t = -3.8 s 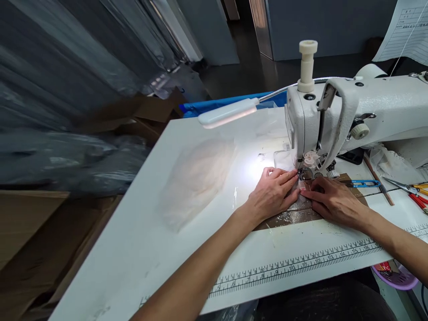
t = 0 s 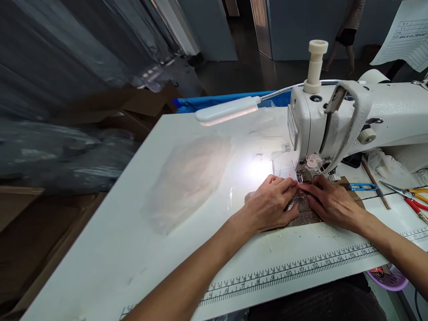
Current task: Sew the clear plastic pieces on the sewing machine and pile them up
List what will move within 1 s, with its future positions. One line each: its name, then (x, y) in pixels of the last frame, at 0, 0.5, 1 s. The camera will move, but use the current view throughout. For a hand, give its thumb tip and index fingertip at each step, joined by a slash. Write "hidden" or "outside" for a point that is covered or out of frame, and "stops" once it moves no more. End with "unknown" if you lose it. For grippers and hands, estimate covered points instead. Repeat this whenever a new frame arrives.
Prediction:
left hand: (299, 202)/(299, 192) (299, 198)/(297, 187) (299, 195)/(296, 183)
right hand: (307, 194)/(299, 186) (312, 187)/(306, 188) (321, 178)/(316, 182)

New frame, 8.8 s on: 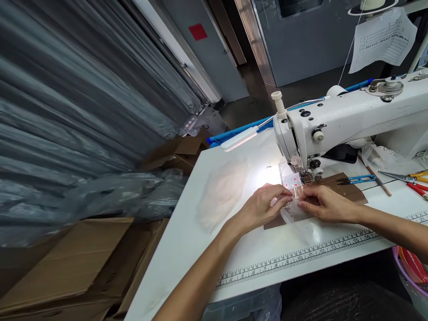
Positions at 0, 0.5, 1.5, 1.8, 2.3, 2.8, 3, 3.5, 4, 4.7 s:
clear plastic piece: (298, 210) (288, 201) (297, 198) (300, 198) stops
left hand: (289, 197)/(289, 200) (296, 178)/(295, 173) (295, 202)/(296, 205) (298, 208)/(303, 209) (297, 205)/(303, 205) (296, 202)/(302, 201) (298, 203)/(303, 202) (301, 207)/(304, 206) stops
right hand: (297, 205)/(302, 211) (302, 202)/(302, 194) (316, 214)/(301, 210) (315, 196)/(302, 196) (313, 194)/(301, 193) (316, 210)/(302, 208) (315, 213)/(298, 209) (318, 196)/(302, 194) (315, 197)/(302, 193) (314, 196)/(302, 190)

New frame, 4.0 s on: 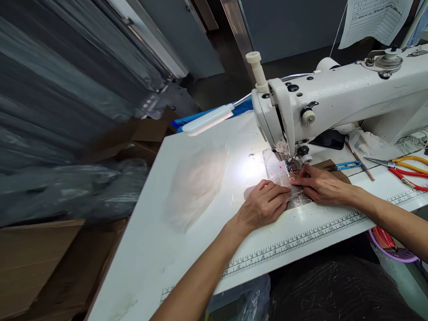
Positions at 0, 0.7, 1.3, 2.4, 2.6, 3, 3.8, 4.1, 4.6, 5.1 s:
clear plastic piece: (290, 187) (289, 186) (288, 186) (284, 191) (284, 191) (287, 187) (284, 177) stops
left hand: (287, 198)/(292, 197) (287, 196)/(290, 197) (286, 196)/(291, 195) (288, 208)/(286, 183) (288, 207)/(286, 183) (284, 186)/(285, 178) (284, 179)/(286, 168) (284, 179)/(287, 167) (283, 179)/(284, 169) (286, 195)/(290, 191)
right hand: (303, 186)/(289, 183) (302, 185)/(289, 179) (303, 187)/(288, 182) (304, 195)/(289, 195) (304, 195)/(289, 195) (304, 195)/(288, 195) (299, 186)/(285, 183) stops

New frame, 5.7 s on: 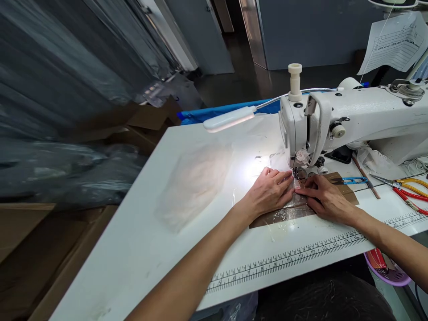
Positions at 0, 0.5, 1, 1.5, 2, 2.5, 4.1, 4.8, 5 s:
clear plastic piece: (292, 182) (292, 182) (293, 181) (291, 184) (290, 182) (288, 176) (282, 169) (279, 164) (278, 162)
left hand: (293, 188)/(294, 179) (292, 187)/(295, 179) (292, 185)/(293, 178) (291, 204)/(296, 202) (292, 206)/(296, 202) (292, 204)/(295, 199) (294, 197)/(292, 185) (289, 182)/(293, 173) (287, 180)/(291, 173)
right hand: (307, 195)/(293, 192) (307, 195)/(293, 192) (308, 195)/(293, 192) (308, 196)/(293, 190) (308, 196)/(294, 191) (306, 194)/(292, 186) (309, 176)/(310, 183) (315, 177)/(309, 175) (316, 178)/(310, 176)

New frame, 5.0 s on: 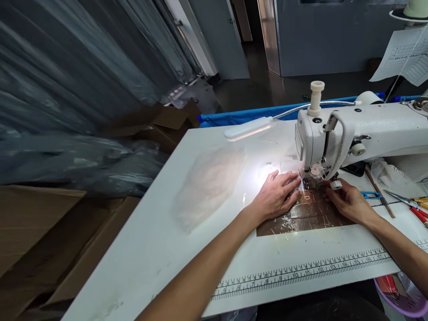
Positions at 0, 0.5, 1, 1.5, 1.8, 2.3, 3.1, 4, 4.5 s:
clear plastic piece: (289, 170) (278, 157) (270, 149) hidden hidden hidden hidden hidden hidden
clear plastic piece: hidden hidden hidden hidden hidden (206, 189) (270, 220) (311, 243) (295, 206)
left hand: (298, 190)/(301, 182) (284, 163)/(286, 159) (276, 151)/(280, 144) (287, 172)/(287, 170) (275, 169)/(280, 164) (197, 183)/(203, 179) (274, 226)/(277, 225) (310, 243)/(308, 242) (281, 185)/(282, 184)
right hand: (327, 189)/(320, 187) (323, 190)/(324, 193) (321, 190)/(322, 189) (328, 192)/(319, 192) (328, 194)/(318, 193) (325, 199)/(317, 197) (323, 199)/(316, 197) (313, 262)/(300, 244) (311, 203)/(307, 203)

